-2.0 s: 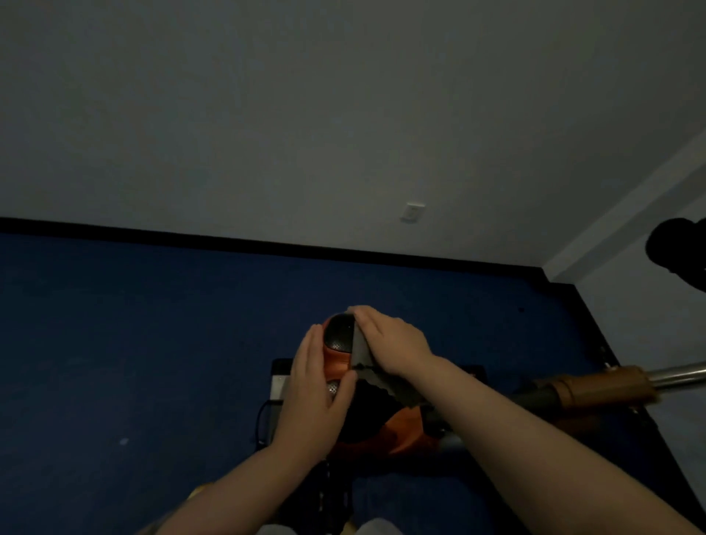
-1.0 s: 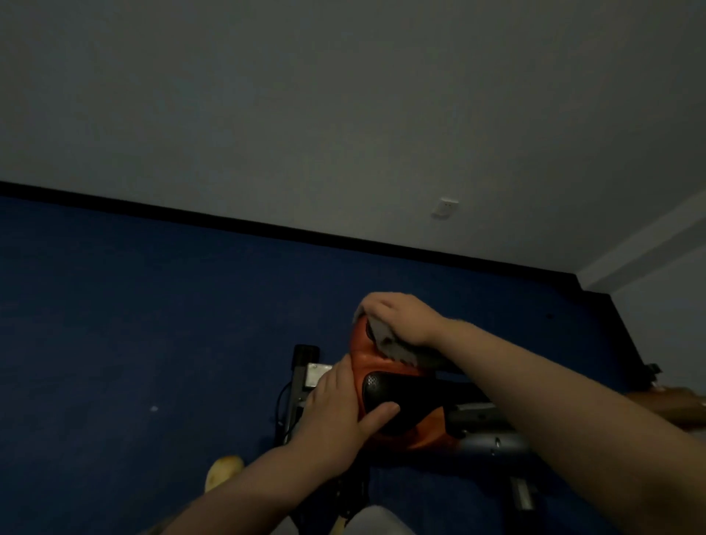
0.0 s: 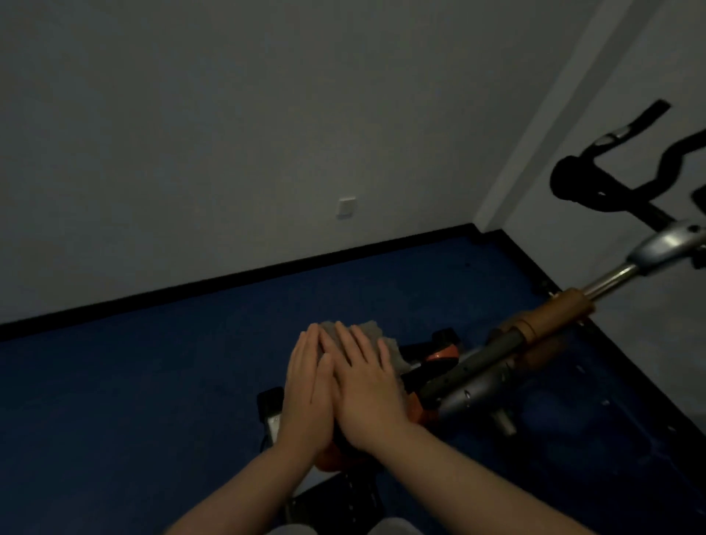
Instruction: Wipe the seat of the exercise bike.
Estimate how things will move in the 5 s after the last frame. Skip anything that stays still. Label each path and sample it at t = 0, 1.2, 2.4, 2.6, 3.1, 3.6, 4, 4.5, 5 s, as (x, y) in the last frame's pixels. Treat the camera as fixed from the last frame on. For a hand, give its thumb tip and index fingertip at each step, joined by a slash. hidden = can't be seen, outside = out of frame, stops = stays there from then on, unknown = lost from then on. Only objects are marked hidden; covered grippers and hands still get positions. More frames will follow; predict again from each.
grey cleaning cloth: (364, 346) (370, 400) (415, 354) (426, 346) (431, 358) (409, 358) (387, 357) (409, 360) (413, 352)
left hand: (329, 353)/(318, 325) (315, 356)/(333, 333) (344, 334)/(355, 331) stops
right hand: (324, 365)/(321, 323) (324, 393)/(367, 361) (389, 355)/(378, 330) (416, 333)/(427, 309) (399, 335)/(399, 341) (392, 348)/(381, 335) (371, 345)/(364, 336) (407, 348)/(395, 335) (413, 331)/(412, 339)

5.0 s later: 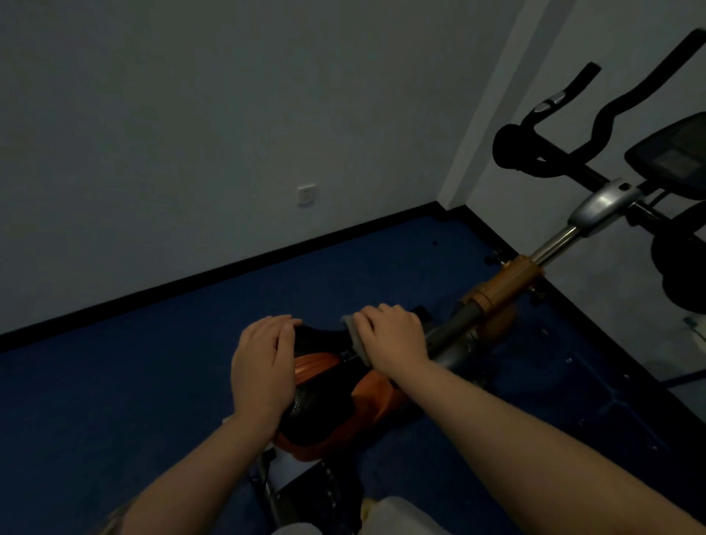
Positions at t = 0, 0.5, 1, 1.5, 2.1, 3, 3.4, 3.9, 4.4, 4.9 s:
grey cleaning cloth: (366, 335) (366, 336) (320, 357) (320, 359) (339, 347) (359, 340) (332, 339) (268, 354) (268, 357) (283, 345)
left hand: (284, 324)/(301, 321) (285, 327)/(300, 320) (278, 333)/(286, 316) (269, 331)/(291, 320) (271, 330)/(290, 317) (291, 358)/(261, 326) (295, 389)/(232, 370) (317, 411)/(280, 385) (315, 410)/(278, 396) (311, 420)/(277, 408)
right hand: (363, 314)/(365, 323) (356, 320)/(356, 312) (297, 369)/(329, 328) (313, 358)/(329, 319) (321, 348)/(334, 312) (351, 323)/(355, 340) (315, 325)/(312, 313) (245, 348)/(239, 331) (230, 359)/(239, 361) (262, 327)/(268, 324)

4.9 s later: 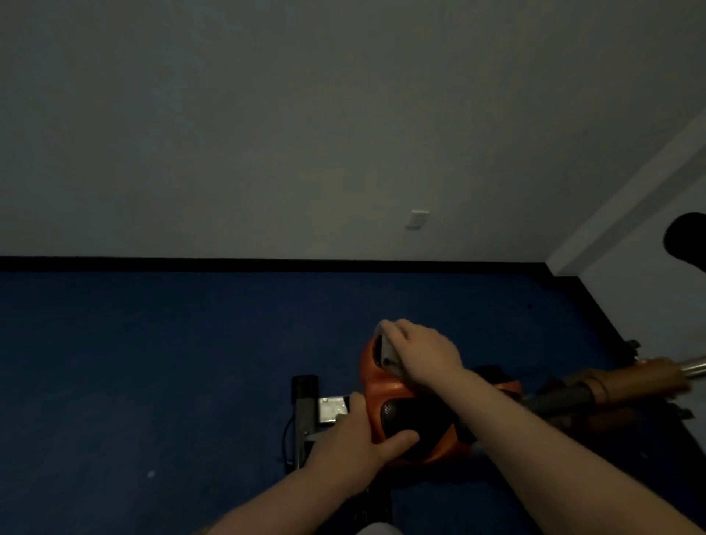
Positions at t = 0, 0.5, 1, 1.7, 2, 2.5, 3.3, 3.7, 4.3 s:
grey cleaning cloth: (394, 354) (424, 365) (312, 406) (329, 404) (326, 407) (325, 406) (322, 405) (318, 404) (393, 374)
left hand: (418, 434)/(379, 408) (406, 436)/(377, 343) (271, 403)/(292, 372) (278, 420)/(305, 385) (279, 427)/(305, 389) (287, 430)/(304, 386) (290, 421)/(303, 378) (288, 419)/(301, 375) (355, 361)/(368, 314)
right hand: (383, 330)/(383, 329) (404, 363)/(407, 340) (309, 412)/(307, 390) (313, 431)/(326, 387) (315, 440)/(327, 392) (317, 435)/(328, 388) (321, 413)/(331, 378) (315, 415)/(321, 381) (387, 378)/(393, 345)

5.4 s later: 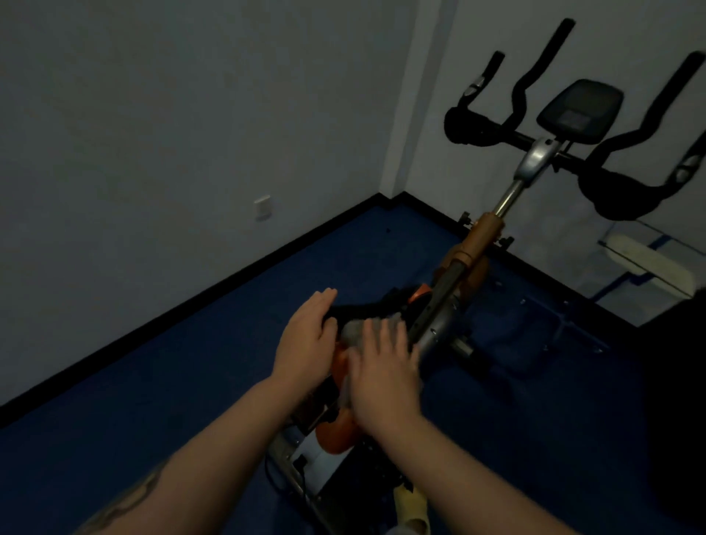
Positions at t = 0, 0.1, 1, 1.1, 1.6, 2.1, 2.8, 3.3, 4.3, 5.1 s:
grey cleaning cloth: (366, 349) (362, 359) (400, 304) (400, 302) (393, 297) (348, 304) (320, 333) (324, 343) (377, 312) (380, 316)
left hand: (330, 316)/(331, 284) (340, 313)/(340, 291) (352, 302)/(344, 301) (347, 300)/(344, 301) (332, 317)/(309, 308) (338, 340)/(304, 320) (388, 350)/(309, 354) (390, 350)/(315, 350) (381, 355)/(320, 328) (334, 318)/(341, 294)
right hand: (352, 346)/(369, 319) (341, 371)/(354, 347) (399, 283)/(425, 276) (405, 272)/(408, 280) (362, 285)/(371, 304) (330, 297)/(318, 299) (300, 329)/(296, 339) (299, 345)/(302, 351) (365, 293)/(363, 297) (356, 319)/(385, 294)

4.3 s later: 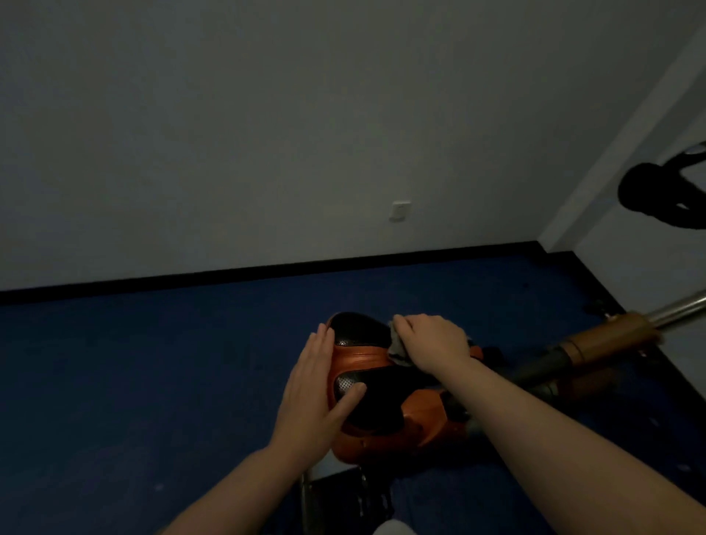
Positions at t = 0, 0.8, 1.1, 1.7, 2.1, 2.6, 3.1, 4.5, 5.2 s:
grey cleaning cloth: (408, 345) (394, 347) (376, 360) (398, 359) (397, 387) (378, 368) (385, 366) (399, 363) (426, 351)
left hand: (364, 382)/(330, 324) (355, 325)/(375, 308) (367, 324)/(393, 316) (390, 321)/(390, 324) (389, 316)/(394, 330) (386, 316)/(394, 327) (386, 316)/(392, 328) (384, 316)/(397, 321) (358, 300)/(367, 308)
right hand: (404, 320)/(404, 324) (366, 335)/(417, 331) (350, 347)/(400, 349) (378, 347)/(426, 353) (404, 379)/(423, 390) (371, 364)/(415, 365) (379, 360)/(423, 364) (389, 352)/(437, 369) (425, 330)/(417, 340)

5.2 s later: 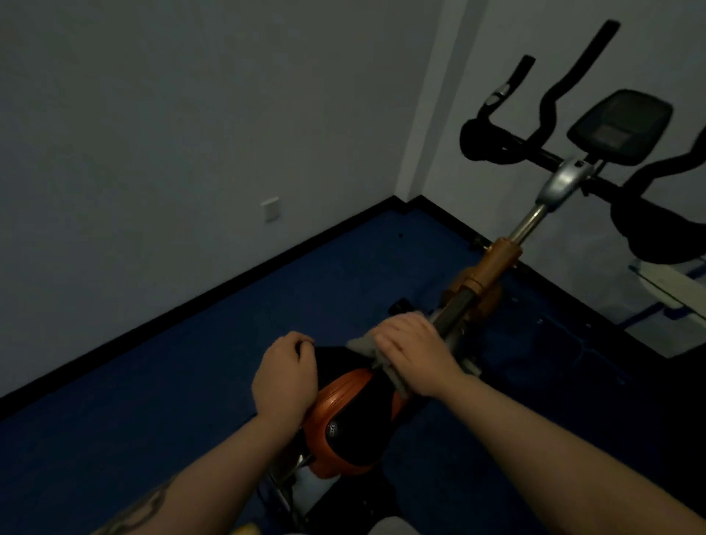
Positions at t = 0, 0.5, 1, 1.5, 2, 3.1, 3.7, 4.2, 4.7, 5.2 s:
grey cleaning cloth: (386, 352) (387, 348) (299, 381) (300, 397) (296, 385) (380, 342) (393, 329) (355, 373) (366, 386) (364, 415)
left hand: (302, 337)/(312, 338) (332, 384)/(272, 368) (379, 427)/(277, 392) (372, 425)/(307, 394) (372, 429)/(321, 408) (342, 342)/(349, 336) (334, 339)/(348, 343) (328, 339)/(345, 338) (327, 342)/(344, 338) (327, 345)/(343, 337)
right hand: (379, 334)/(372, 344) (372, 331)/(374, 326) (277, 387)/(269, 371) (274, 410)/(275, 401) (268, 398)/(273, 392) (347, 348)/(351, 350) (384, 324)/(404, 307) (343, 376)/(367, 351) (354, 381)/(396, 367) (356, 417)/(389, 396)

